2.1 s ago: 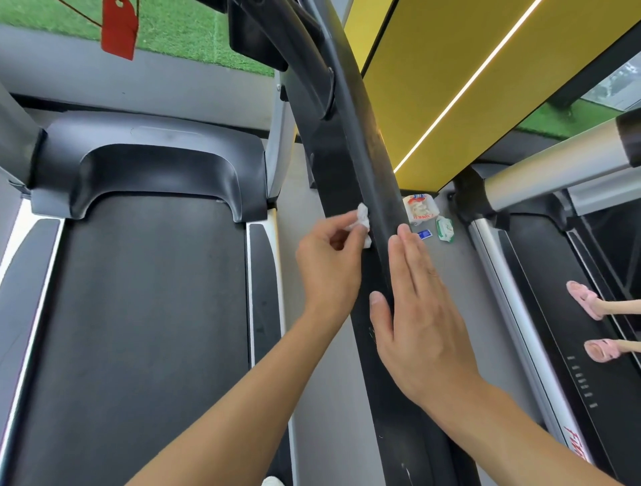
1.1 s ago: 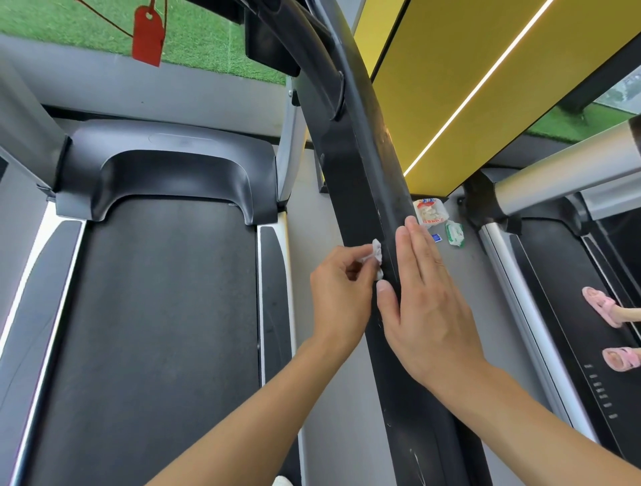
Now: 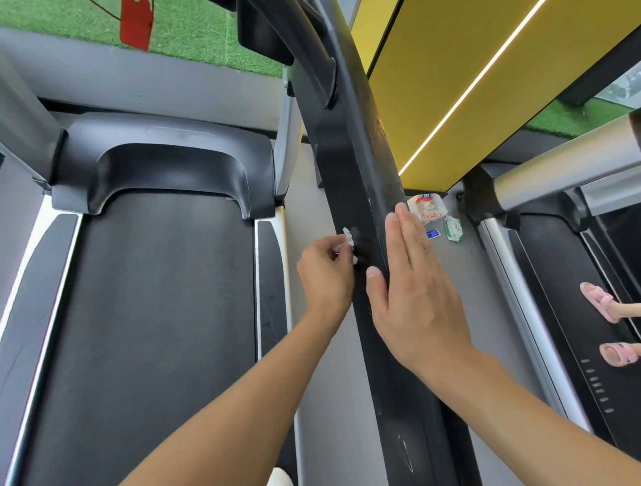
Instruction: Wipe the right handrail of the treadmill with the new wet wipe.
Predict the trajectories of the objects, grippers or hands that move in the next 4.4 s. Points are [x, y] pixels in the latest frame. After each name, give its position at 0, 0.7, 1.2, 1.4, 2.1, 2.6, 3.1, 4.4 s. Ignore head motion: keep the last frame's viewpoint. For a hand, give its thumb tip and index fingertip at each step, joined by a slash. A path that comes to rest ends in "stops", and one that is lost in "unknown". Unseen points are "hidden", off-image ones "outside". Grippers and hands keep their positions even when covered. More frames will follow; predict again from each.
white wet wipe: [349, 243] [374, 244] [358, 261] [351, 271] [366, 274] [375, 268] [361, 296] [393, 295]
left hand: [347, 240]/[353, 240] [373, 241]/[383, 241] [355, 258]/[362, 257] [349, 268]/[355, 270] [365, 271]/[375, 270] [375, 266]/[387, 264] [362, 290]/[373, 296] [388, 290]/[399, 287]
right hand: [377, 265]/[395, 214] [391, 299]/[399, 244] [387, 307]/[406, 254] [386, 306]/[404, 254] [389, 307]/[405, 252] [396, 316]/[404, 255] [391, 345]/[411, 284] [402, 353]/[410, 282]

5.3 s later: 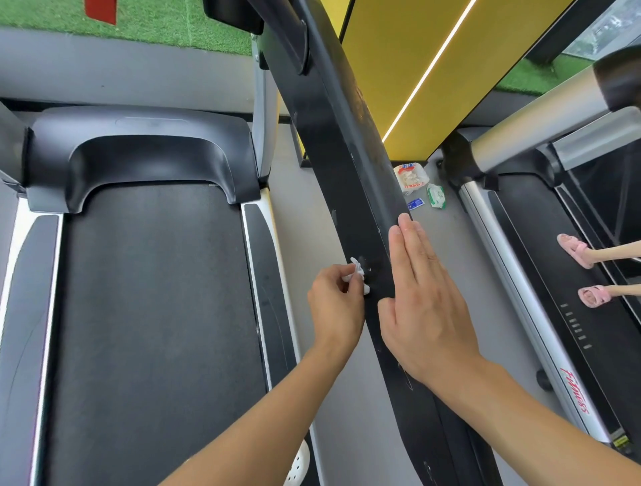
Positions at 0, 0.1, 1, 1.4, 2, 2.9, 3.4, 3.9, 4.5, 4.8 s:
white wet wipe: [359, 274] [360, 277] [370, 239] [367, 251] [375, 245] [355, 273] [348, 255] [375, 264] [372, 289] [359, 305]
left hand: [354, 272]/[359, 270] [357, 273]/[361, 271] [365, 243]/[381, 234] [361, 255]/[368, 248] [375, 247]/[379, 237] [352, 272]/[356, 268] [343, 256]/[343, 245] [373, 263]/[378, 253] [370, 284]/[377, 279] [359, 302]/[361, 298]
right hand: [397, 288]/[396, 225] [396, 289]/[398, 225] [395, 289]/[397, 226] [402, 287]/[406, 234] [387, 301]/[410, 246] [401, 307]/[409, 244] [403, 311]/[409, 244] [418, 323]/[417, 262] [419, 334]/[419, 275] [420, 331]/[419, 274]

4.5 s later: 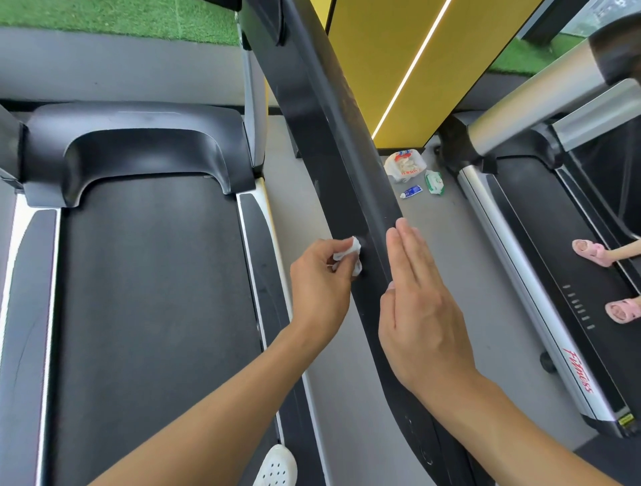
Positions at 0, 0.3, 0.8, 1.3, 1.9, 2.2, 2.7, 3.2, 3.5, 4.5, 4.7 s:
white wet wipe: [352, 252] [342, 272] [350, 240] [360, 252] [349, 295] [353, 300] [373, 264] [369, 284] [358, 305] [368, 266] [376, 282]
left hand: [350, 247]/[356, 241] [342, 268]/[344, 264] [350, 240]/[355, 230] [360, 253]/[370, 244] [349, 290]/[350, 283] [352, 301]/[355, 294] [371, 264]/[381, 253] [370, 278]/[383, 278] [356, 304]/[363, 298] [369, 260]/[379, 255] [375, 275]/[390, 273]
right hand: [395, 288]/[393, 229] [396, 285]/[394, 228] [394, 285]/[394, 229] [391, 291]/[395, 229] [400, 322]/[408, 254] [404, 324]/[408, 252] [396, 327]/[408, 253] [402, 335]/[413, 267] [403, 359]/[419, 291] [408, 368]/[419, 292] [407, 367]/[419, 292]

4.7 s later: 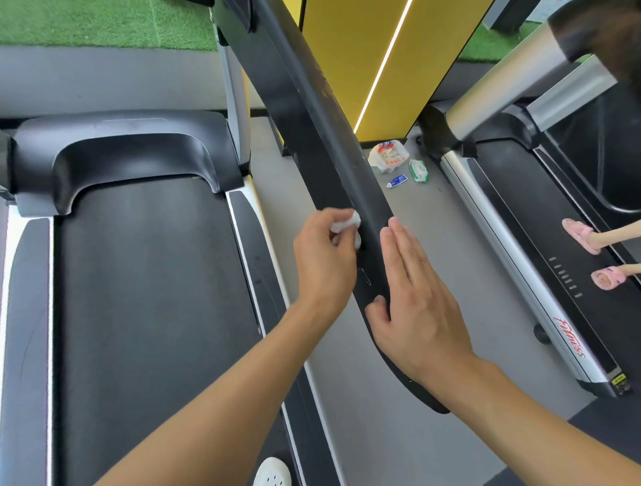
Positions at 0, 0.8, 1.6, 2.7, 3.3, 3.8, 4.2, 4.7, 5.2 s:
white wet wipe: [350, 224] [352, 250] [342, 275] [368, 284] [348, 296] [364, 281] [381, 297] [374, 308] [369, 334]
left hand: [349, 220]/[360, 213] [351, 247]/[364, 243] [339, 270]/[346, 267] [366, 278]/[375, 272] [348, 293]/[353, 288] [365, 277]/[372, 271] [378, 291]/[391, 286] [374, 300]/[383, 300] [368, 327]/[376, 325]
right hand: [382, 294]/[387, 228] [393, 303]/[395, 240] [391, 308]/[393, 241] [398, 325]/[400, 260] [397, 334]/[404, 268] [404, 338]/[405, 268] [408, 349]/[410, 279] [407, 386]/[418, 301] [408, 383]/[419, 301]

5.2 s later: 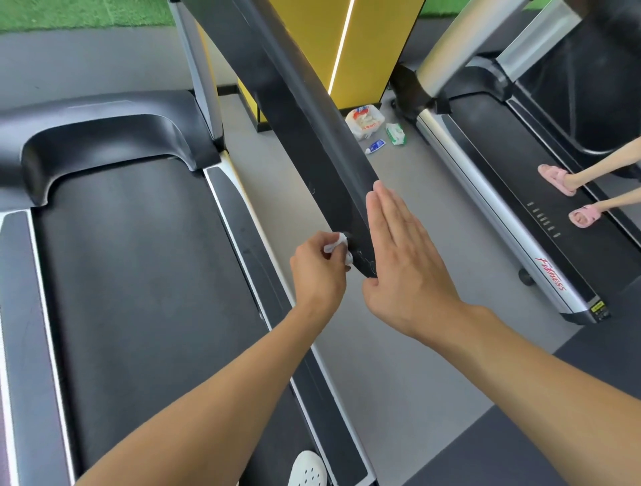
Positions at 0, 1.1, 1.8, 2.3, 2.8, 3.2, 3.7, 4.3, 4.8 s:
white wet wipe: [340, 246] [351, 213] [347, 250] [356, 256] [342, 211] [344, 204] [360, 248] [378, 269] [377, 292]
left hand: [338, 239]/[345, 236] [353, 208]/[360, 201] [345, 244]/[352, 246] [358, 252]/[362, 244] [344, 205]/[346, 200] [342, 201]/[349, 189] [357, 245]/[366, 235] [380, 265]/[390, 258] [378, 285]/[386, 283]
right hand: [374, 273]/[374, 192] [385, 265]/[372, 190] [386, 263]/[373, 189] [386, 263]/[372, 188] [387, 267]/[371, 188] [385, 268]/[371, 189] [394, 264]/[376, 193] [422, 300]/[400, 228] [415, 303]/[401, 227]

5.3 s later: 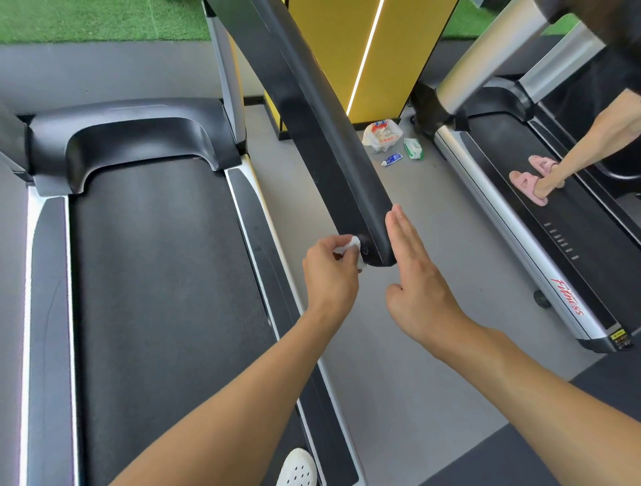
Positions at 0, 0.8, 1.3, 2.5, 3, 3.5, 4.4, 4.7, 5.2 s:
white wet wipe: [351, 246] [336, 183] [353, 214] [371, 267] outside outside outside outside hidden
left hand: [350, 240]/[352, 234] [338, 173]/[337, 167] [353, 204]/[361, 199] [370, 265]/[384, 261] outside outside outside outside unknown
right hand: [403, 282]/[389, 208] [402, 284]/[389, 210] [402, 284]/[389, 211] [390, 283]/[393, 218] outside outside outside outside unknown

